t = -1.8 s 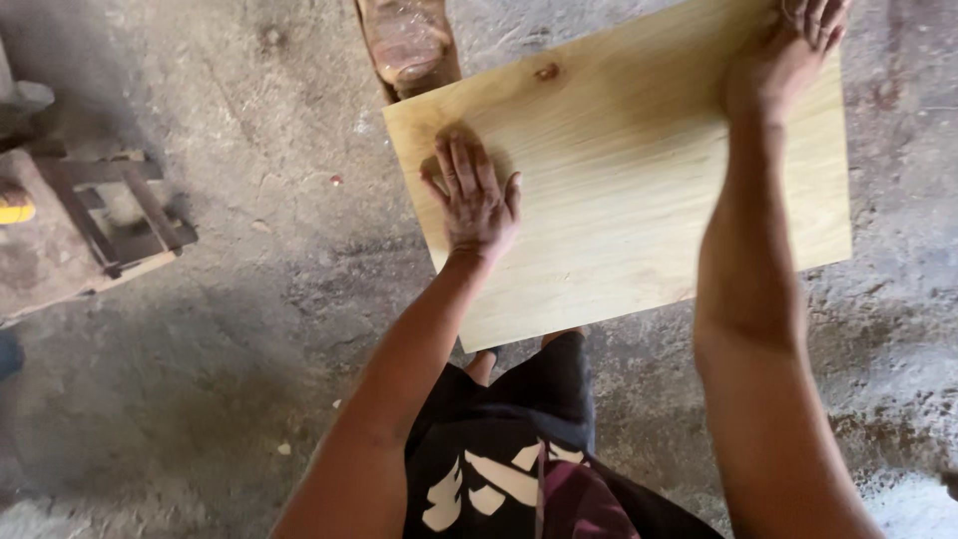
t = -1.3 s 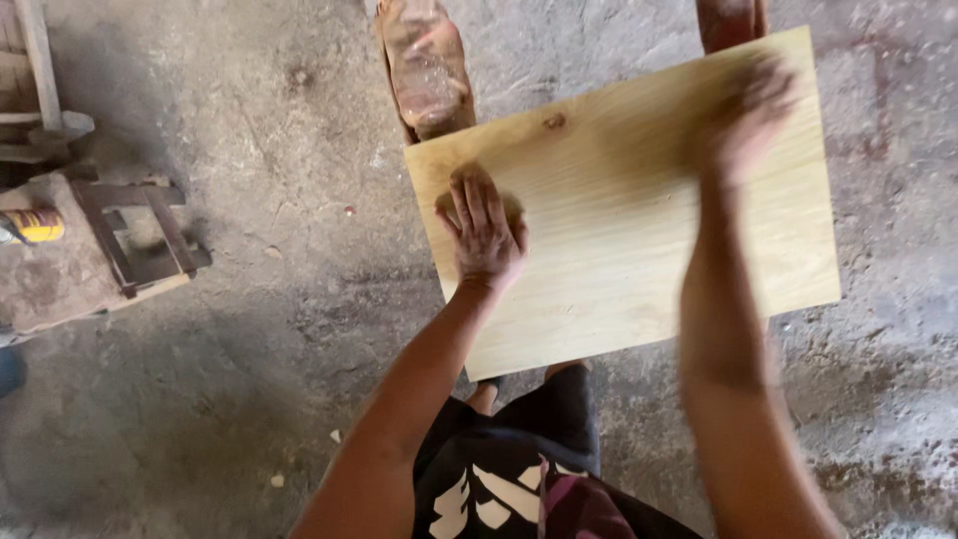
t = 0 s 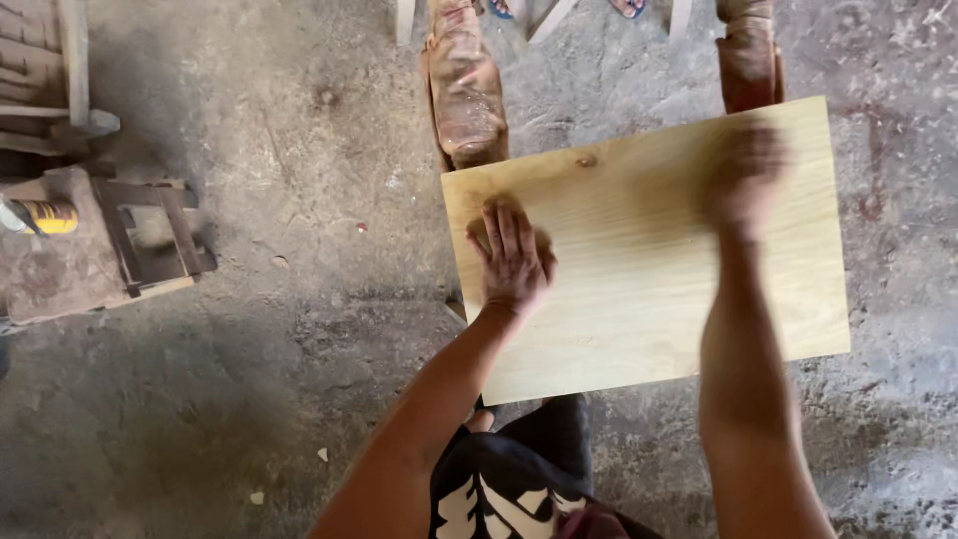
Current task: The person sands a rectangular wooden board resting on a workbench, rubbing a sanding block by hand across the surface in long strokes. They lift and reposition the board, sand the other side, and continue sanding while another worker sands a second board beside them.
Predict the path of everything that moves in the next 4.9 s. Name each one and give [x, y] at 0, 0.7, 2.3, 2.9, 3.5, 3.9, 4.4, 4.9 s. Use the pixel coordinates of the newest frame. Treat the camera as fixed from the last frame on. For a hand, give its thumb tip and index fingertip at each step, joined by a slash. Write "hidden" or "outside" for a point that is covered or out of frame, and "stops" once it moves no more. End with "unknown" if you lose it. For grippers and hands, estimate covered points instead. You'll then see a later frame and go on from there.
folded piece of sandpaper: [754, 150] [611, 164] [800, 200] [741, 254] [642, 366] [754, 340] [707, 382] [621, 366]
left hand: [551, 249]/[518, 205] [548, 245]/[515, 203] [535, 247]/[502, 204] [536, 234]/[501, 192] [534, 231]/[500, 190] [551, 227]/[517, 185] [439, 338]/[409, 306] [620, 382]/[605, 349]
right hand: [717, 144]/[752, 100] [604, 171]/[624, 126] [708, 214]/[738, 180] [721, 271]/[758, 232] [633, 372]/[651, 346] [723, 358]/[716, 336] [699, 384]/[694, 373] [688, 336]/[681, 330]

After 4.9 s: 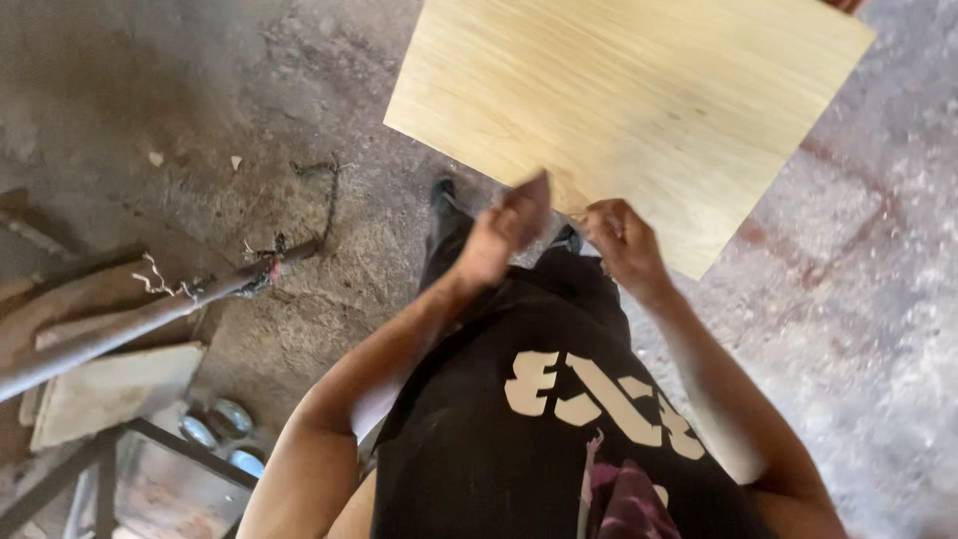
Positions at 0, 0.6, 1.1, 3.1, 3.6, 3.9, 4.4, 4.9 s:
folded piece of sandpaper: [530, 201] [590, 199] [542, 161] [463, 121] [494, 144] [514, 148] [539, 159] [575, 165]
left hand: [519, 208]/[528, 181] [572, 200]/[577, 161] [556, 194]/[562, 158] [445, 150]/[471, 147] [472, 160]/[493, 156] [503, 180]/[519, 176] [514, 178]/[538, 178] [546, 202]/[573, 188]
right hand: [601, 210]/[600, 207] [615, 167]/[641, 108] [625, 157]/[640, 111] [613, 184]/[662, 176] [624, 180]/[671, 179] [626, 187]/[672, 183] [626, 192]/[670, 178] unknown

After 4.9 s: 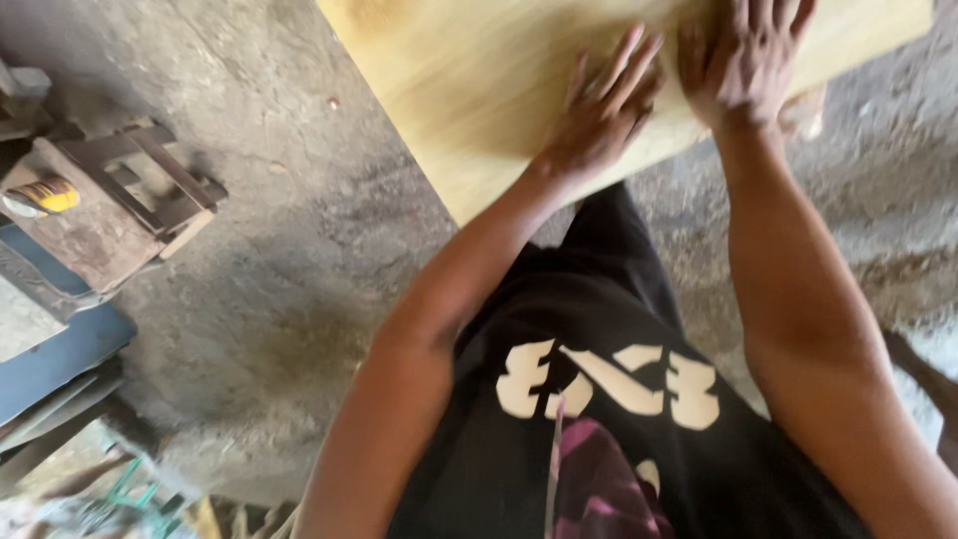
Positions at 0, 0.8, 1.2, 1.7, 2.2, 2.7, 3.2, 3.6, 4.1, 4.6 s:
folded piece of sandpaper: [617, 75] outside [318, 91] [423, 76] [392, 215] [415, 209] [509, 222] [549, 180] [583, 159] [601, 141]
left hand: [626, 130]/[638, 93] outside [336, 80]/[336, 33] [434, 121]/[452, 91] [388, 207]/[395, 203] [424, 203]/[426, 199] [533, 36]/outside [585, 65]/[631, 1] [576, 52]/outside [578, 50]/outside

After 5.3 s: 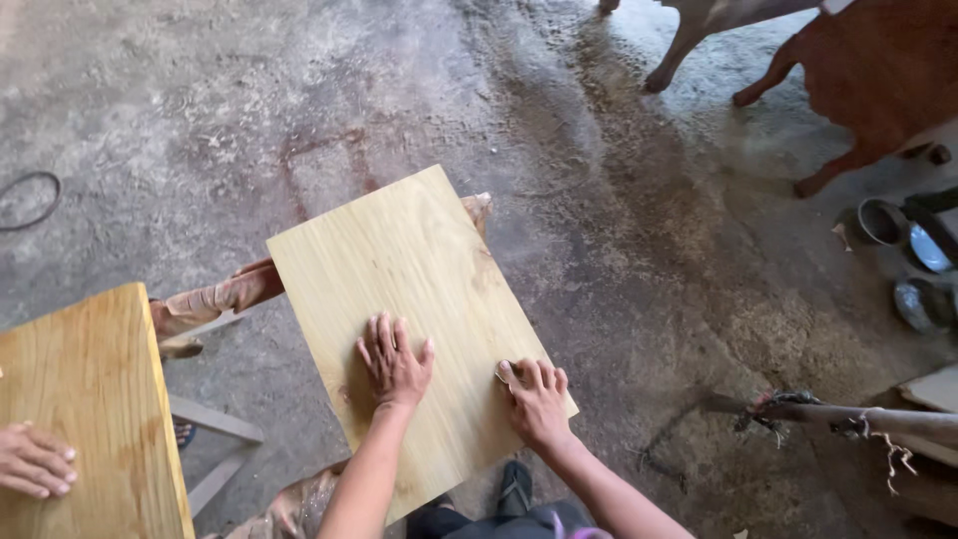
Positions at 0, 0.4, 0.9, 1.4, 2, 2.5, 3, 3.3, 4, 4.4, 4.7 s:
folded piece of sandpaper: [513, 376] [513, 376] [517, 383] [506, 366] [487, 333] [504, 372] [520, 389] [489, 341] [504, 393] [518, 376] [463, 239]
left hand: [430, 336]/[398, 310] [430, 335]/[398, 310] [430, 338]/[399, 312] [432, 336]/[400, 311] [432, 339]/[398, 313] [430, 353]/[397, 329] stops
right hand: [492, 373]/[490, 345] [495, 375]/[490, 347] [500, 384]/[494, 354] [494, 374]/[487, 348] [486, 359]/[478, 328] [500, 385]/[494, 361] [513, 392]/[498, 366] [489, 361]/[482, 338] [508, 400]/[484, 370] [518, 385]/[503, 349] [454, 258]/[454, 235]

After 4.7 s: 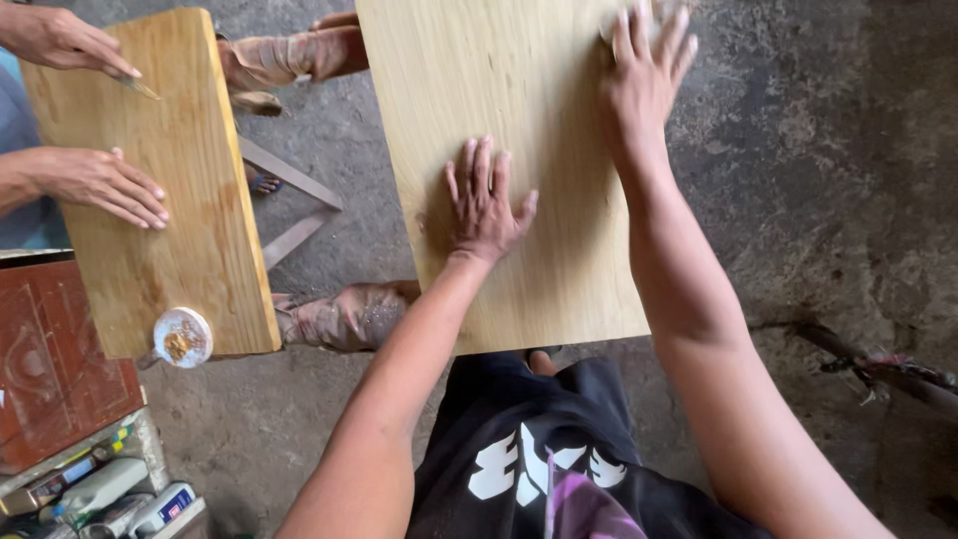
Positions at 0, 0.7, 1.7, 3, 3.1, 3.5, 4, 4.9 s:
folded piece of sandpaper: [632, 33] [680, 284] [660, 321] [435, 244] [437, 179] [420, 294] [408, 243] [417, 208]
left hand: [532, 195]/[502, 152] [508, 176]/[469, 147] [459, 313]/[422, 300] [476, 233]/[450, 211] [477, 190]/[456, 163] [456, 290]/[435, 263] [441, 237]/[421, 211] [451, 197]/[437, 166]
right hand: [607, 62]/[621, 21] [678, 299]/[681, 279] [650, 319]/[657, 307] [558, 216]/[571, 157] [563, 219]/[575, 163] [565, 218]/[574, 163] [565, 220]/[573, 165] [558, 213]/[563, 153]

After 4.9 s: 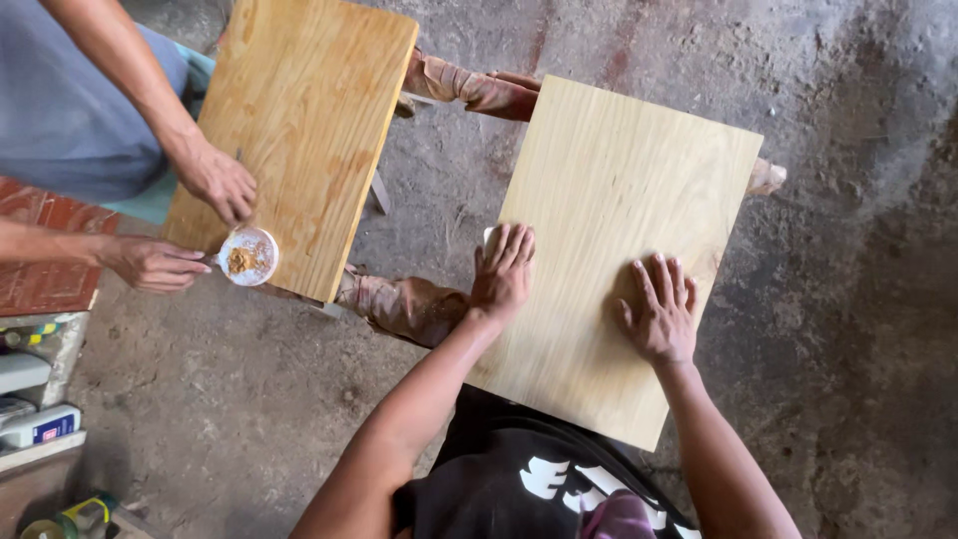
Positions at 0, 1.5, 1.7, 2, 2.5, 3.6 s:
folded piece of sandpaper: [500, 244] [530, 129] [495, 214] hidden hidden [545, 267]
left hand: [533, 248]/[532, 220] [555, 148]/[554, 119] [531, 213]/[534, 188] [555, 126]/[550, 134] [575, 188]/[574, 187] [565, 277]/[578, 258]
right hand: [616, 297]/[639, 254] [618, 311]/[638, 270] [616, 317]/[636, 276] [616, 315]/[635, 273] [615, 319]/[633, 275] [616, 304]/[634, 268]

